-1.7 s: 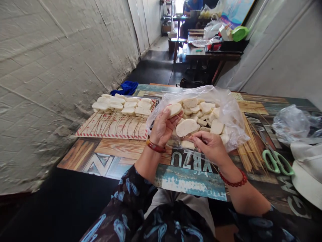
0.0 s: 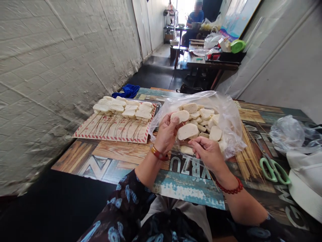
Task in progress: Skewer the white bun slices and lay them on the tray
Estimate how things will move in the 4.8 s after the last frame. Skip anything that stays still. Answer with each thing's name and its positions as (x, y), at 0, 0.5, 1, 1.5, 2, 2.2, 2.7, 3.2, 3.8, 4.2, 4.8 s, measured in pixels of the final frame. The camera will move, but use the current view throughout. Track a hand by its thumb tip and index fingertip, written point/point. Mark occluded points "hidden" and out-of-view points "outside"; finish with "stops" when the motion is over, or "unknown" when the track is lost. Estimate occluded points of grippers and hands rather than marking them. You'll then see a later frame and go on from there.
large oval white bun slice: (188, 132) (186, 132) (188, 132) (192, 132) (193, 134) (194, 135) (192, 135) (192, 135) (189, 131) (190, 129) (216, 122)
oval white bun slice: (180, 116) (180, 118) (180, 120) (182, 122) (183, 123) (184, 123) (182, 123) (185, 124) (184, 121) (185, 119) (212, 109)
bamboo skewer: (193, 141) (192, 141) (192, 140) (194, 140) (194, 142) (195, 143) (194, 143) (195, 144) (193, 141) (194, 140) (219, 134)
left hand: (181, 117)/(178, 114) (175, 114)/(177, 112) (179, 118)/(184, 115) (182, 121)/(188, 116) (182, 123)/(189, 118) (183, 123)/(190, 119) (182, 122)/(187, 118) (185, 122)/(191, 121) (187, 120)/(189, 119) (188, 119)/(188, 118) (182, 114)/(183, 115)
right hand: (189, 142)/(188, 146) (190, 141)/(187, 145) (190, 141)/(187, 142) (192, 141)/(188, 143) (193, 142)/(189, 145) (193, 143)/(189, 145) (191, 143)/(189, 147) (190, 141)/(189, 147) (189, 139)/(186, 142) (191, 140)/(188, 144) (216, 130)/(212, 131)

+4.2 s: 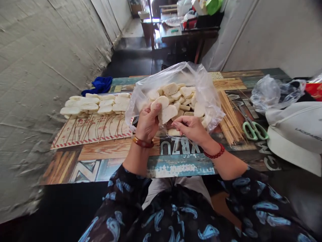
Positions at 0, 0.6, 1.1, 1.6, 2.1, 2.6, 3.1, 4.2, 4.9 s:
large oval white bun slice: (170, 113) (192, 100) (194, 98) (192, 99) (187, 103) (176, 118) (174, 122) (173, 121) (169, 120)
oval white bun slice: (160, 104) (186, 86) (187, 84) (183, 88) (179, 92) (166, 111) (164, 116) (164, 114) (162, 112)
small white bun slice: hidden hidden (164, 113) (163, 111) (156, 105) (151, 104) (147, 105) (149, 103) (152, 104)
bamboo skewer: (176, 124) (197, 111) (199, 109) (197, 109) (192, 113) (184, 124) (181, 127) (180, 127) (175, 127)
left hand: (162, 104)/(164, 103) (155, 100)/(159, 100) (161, 110)/(162, 107) (165, 115)/(163, 111) (153, 103)/(153, 104) (149, 102)/(148, 94) (142, 101)/(144, 98) (145, 101)/(147, 96) (150, 103)/(152, 97)
right hand: (172, 124)/(171, 129) (193, 108)/(191, 110) (196, 105)/(193, 109) (193, 108)/(190, 111) (190, 111)/(188, 115) (180, 125)/(178, 127) (177, 128)/(178, 132) (176, 127)/(177, 131) (171, 126)/(173, 131)

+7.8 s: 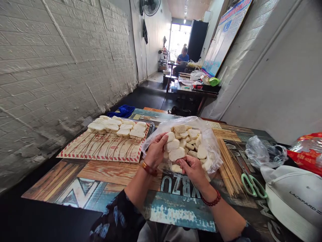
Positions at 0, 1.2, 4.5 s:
large oval white bun slice: (177, 154) (178, 152) (99, 124)
oval white bun slice: (173, 145) (175, 144) (102, 118)
small white bun slice: (169, 136) (170, 136) (106, 114)
bamboo skewer: (181, 162) (182, 161) (90, 135)
right hand: (178, 159)/(177, 164) (180, 159)/(177, 163) (179, 151)/(179, 148)

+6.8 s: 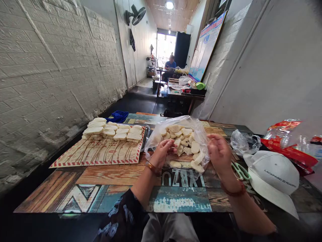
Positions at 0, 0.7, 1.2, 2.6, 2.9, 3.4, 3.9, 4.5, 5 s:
bamboo skewer: (210, 142) (178, 152) (191, 143) (204, 142) (203, 139) (203, 138) (205, 138) (204, 137) (201, 138)
oval white bun slice: hidden hidden hidden hidden hidden hidden (190, 149) (191, 145) (187, 140)
thin white bun slice: (175, 164) (175, 164) (175, 164) hidden (189, 157) (185, 157) (179, 159) stops
left hand: (174, 140)/(175, 142) (176, 141)/(175, 145) (171, 138)/(171, 138) (196, 169)/(198, 162) (188, 158)/(188, 154) (187, 157)/(184, 161) (179, 146)/(179, 147) (198, 149)/(193, 146) (189, 145)/(188, 142)
right hand: (209, 144)/(206, 138) (177, 152)/(176, 156) (190, 141)/(189, 145) (201, 135)/(200, 138) (201, 136)/(200, 139) (200, 136)/(199, 140) (204, 137)/(201, 138) (203, 136)/(200, 139) (200, 137)/(197, 140)

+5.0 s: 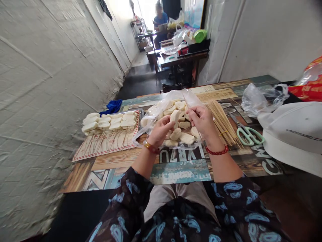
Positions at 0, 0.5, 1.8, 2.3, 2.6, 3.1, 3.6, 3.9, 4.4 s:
bamboo skewer: (190, 111) (179, 121) (170, 136) (170, 136) (171, 136) (171, 135) (171, 134) (169, 133) (173, 131)
oval white bun slice: (175, 117) (161, 122) (153, 121) (153, 121) (153, 121) (155, 121) (158, 121) (153, 121) (154, 124)
left hand: (177, 122)/(178, 119) (163, 122)/(165, 119) (153, 118)/(154, 118) (153, 118)/(153, 118) (153, 118)/(154, 118) (156, 119)/(157, 116) (159, 120)/(161, 116) (147, 117)/(154, 114) (156, 124)/(160, 118)
right hand: (188, 111)/(186, 114) (177, 120)/(176, 122) (169, 136)/(166, 137) (169, 136)/(166, 138) (168, 136)/(166, 137) (168, 136)/(166, 137) (168, 134)/(167, 136) (166, 133)/(165, 135) (172, 133)/(172, 135)

